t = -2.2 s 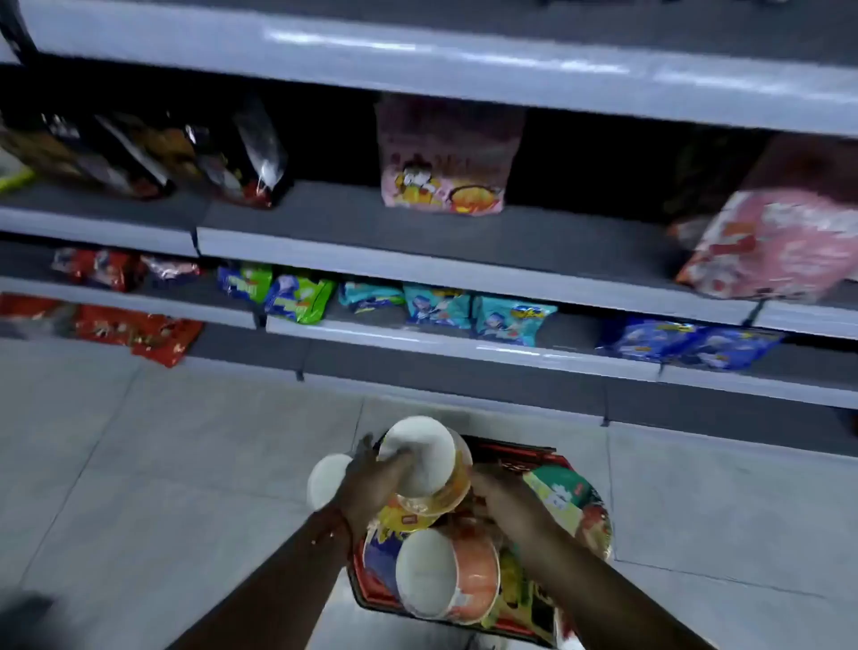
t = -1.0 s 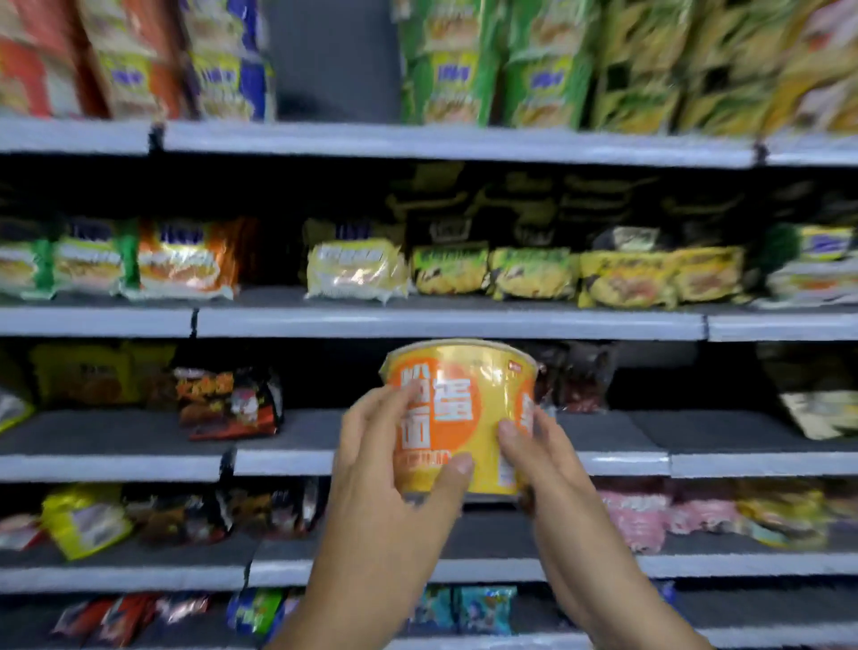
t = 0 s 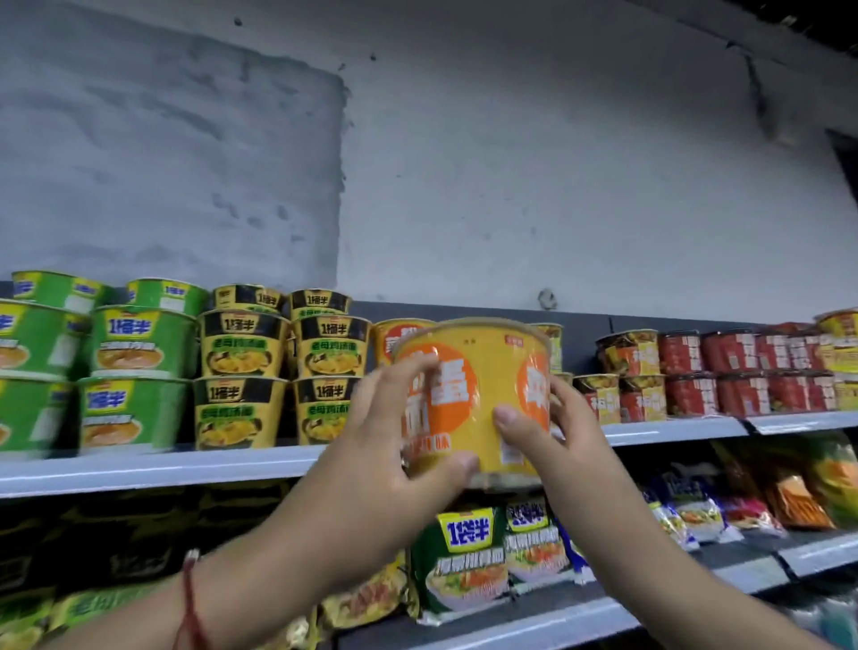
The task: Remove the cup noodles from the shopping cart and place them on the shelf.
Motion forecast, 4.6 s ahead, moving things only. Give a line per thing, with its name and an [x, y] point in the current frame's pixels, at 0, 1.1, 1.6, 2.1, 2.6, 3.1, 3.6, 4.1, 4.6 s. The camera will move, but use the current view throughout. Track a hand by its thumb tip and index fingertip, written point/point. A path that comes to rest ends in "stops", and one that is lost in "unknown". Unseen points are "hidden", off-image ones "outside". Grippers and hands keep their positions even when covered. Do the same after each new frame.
yellow noodle cup with orange circle label: [476, 402] [408, 288] hidden hidden hidden hidden hidden hidden [408, 291]
teal and black noodle cup: hidden hidden hidden hidden hidden hidden outside outside [613, 425]
left hand: [478, 446]/[445, 350] [420, 308]/[404, 284] unknown
right hand: [498, 397]/[528, 363] [407, 294]/[428, 284] [392, 326]/[391, 300] outside unknown

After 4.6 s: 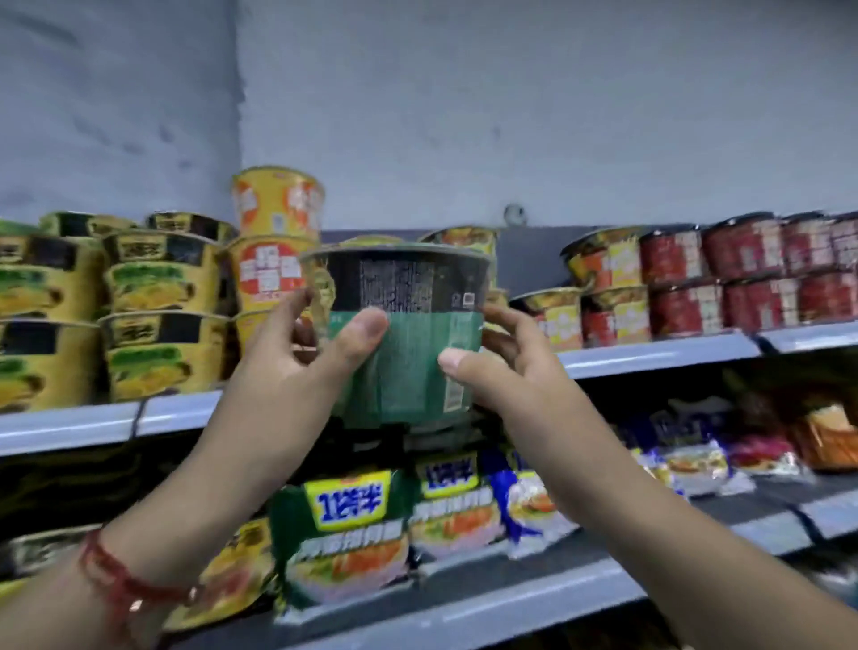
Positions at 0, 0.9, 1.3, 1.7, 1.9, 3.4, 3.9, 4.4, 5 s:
teal and black noodle cup: [399, 332] [456, 195] [453, 204] stops
red and black noodle cup: hidden hidden hidden hidden hidden hidden hidden [254, 460] [581, 242]
left hand: [374, 316]/[343, 269] [453, 202]/[428, 224] [349, 342]/[335, 309] unknown
right hand: [435, 355]/[466, 301] [457, 219]/[458, 212] [385, 316]/[362, 280] unknown

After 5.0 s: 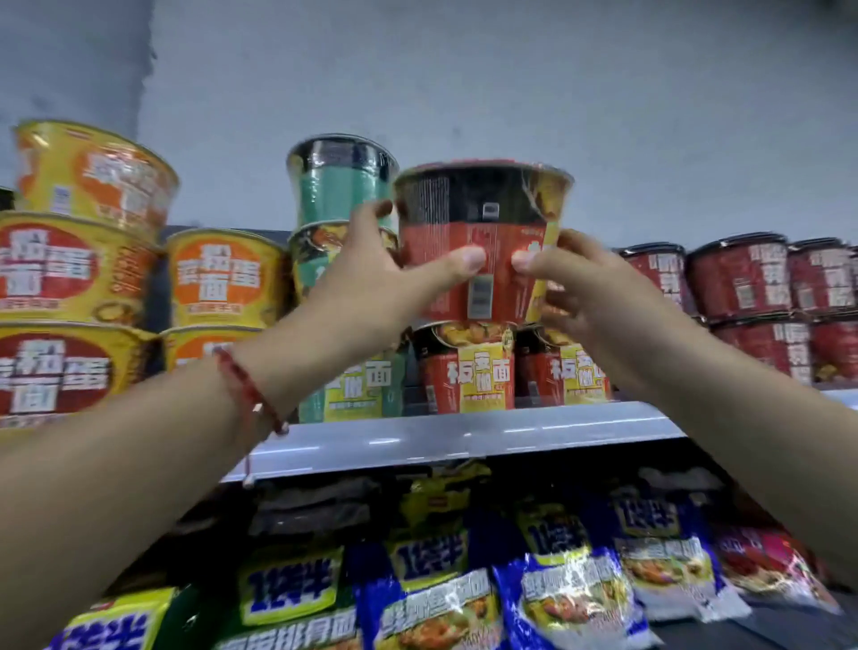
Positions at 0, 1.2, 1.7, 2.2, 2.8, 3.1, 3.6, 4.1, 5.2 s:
red and black noodle cup: [480, 244] [438, 331] hidden hidden hidden hidden hidden hidden hidden
left hand: [483, 249]/[405, 196] [161, 590]/[122, 481] unknown
right hand: [509, 261]/[515, 236] [232, 546]/[219, 499] unknown

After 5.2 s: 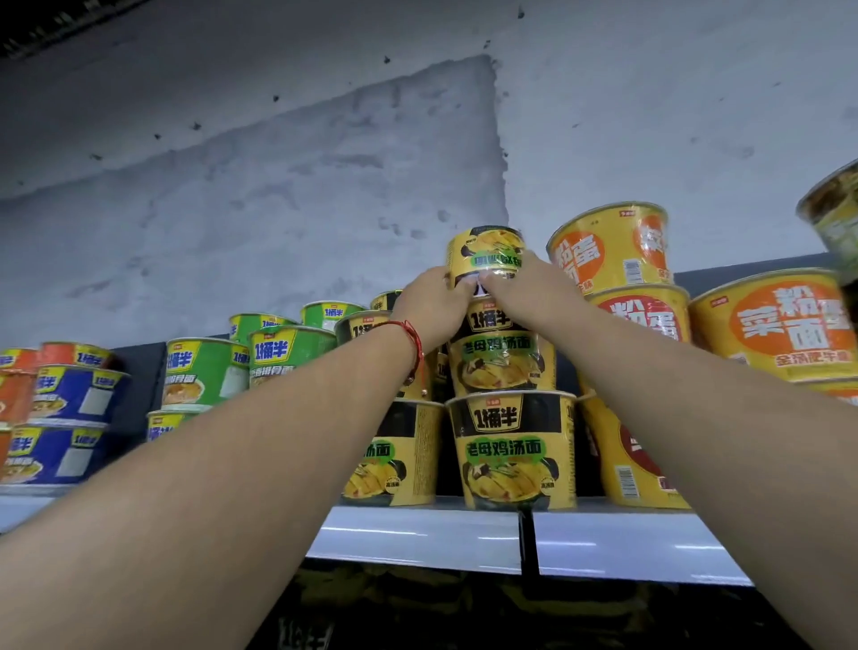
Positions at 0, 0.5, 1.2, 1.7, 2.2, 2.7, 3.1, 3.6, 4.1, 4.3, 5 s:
orange noodle cup with white base: hidden hidden hidden hidden hidden hidden hidden outside outside [56, 320] [95, 339]
left hand: [475, 273]/[464, 283] outside unknown
right hand: [483, 269]/[519, 260] outside/[191, 636] unknown

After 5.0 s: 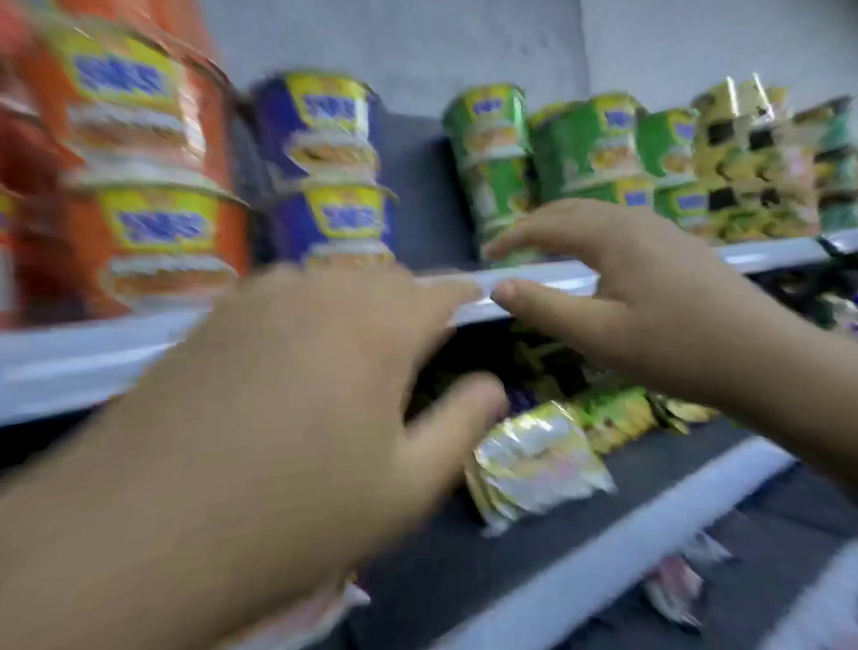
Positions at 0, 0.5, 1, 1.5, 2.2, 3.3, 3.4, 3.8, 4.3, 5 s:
yellow noodle cup with orange circle label: outside outside outside outside outside outside outside outside outside [780, 118]
right hand: [485, 287]/[470, 259] outside outside outside outside outside outside outside outside [798, 127]/[780, 129]

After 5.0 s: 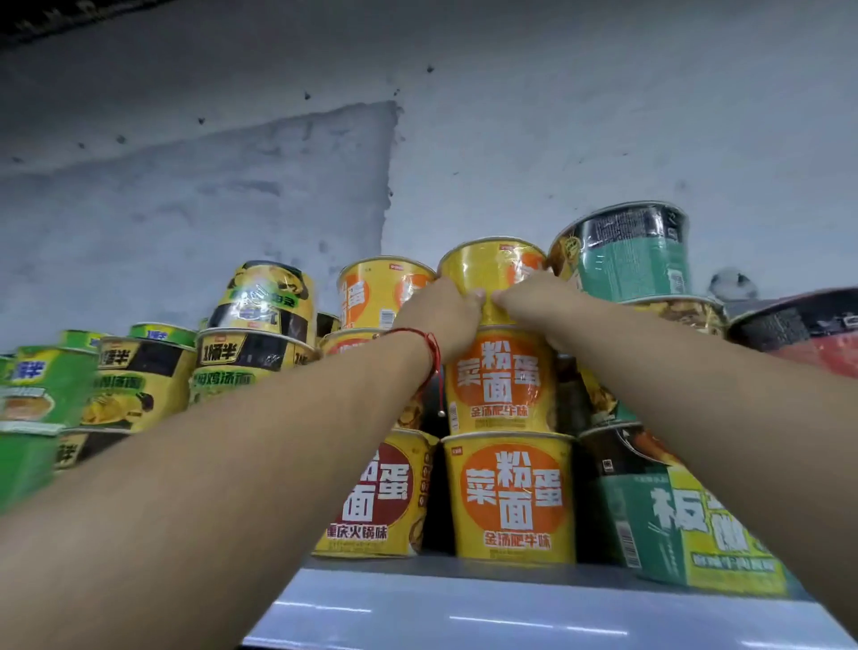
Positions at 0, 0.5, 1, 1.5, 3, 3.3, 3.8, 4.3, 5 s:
left hand: [480, 286]/[462, 307] [127, 530]/[152, 455] unknown
right hand: [498, 294]/[515, 295] [136, 515]/[160, 436] unknown

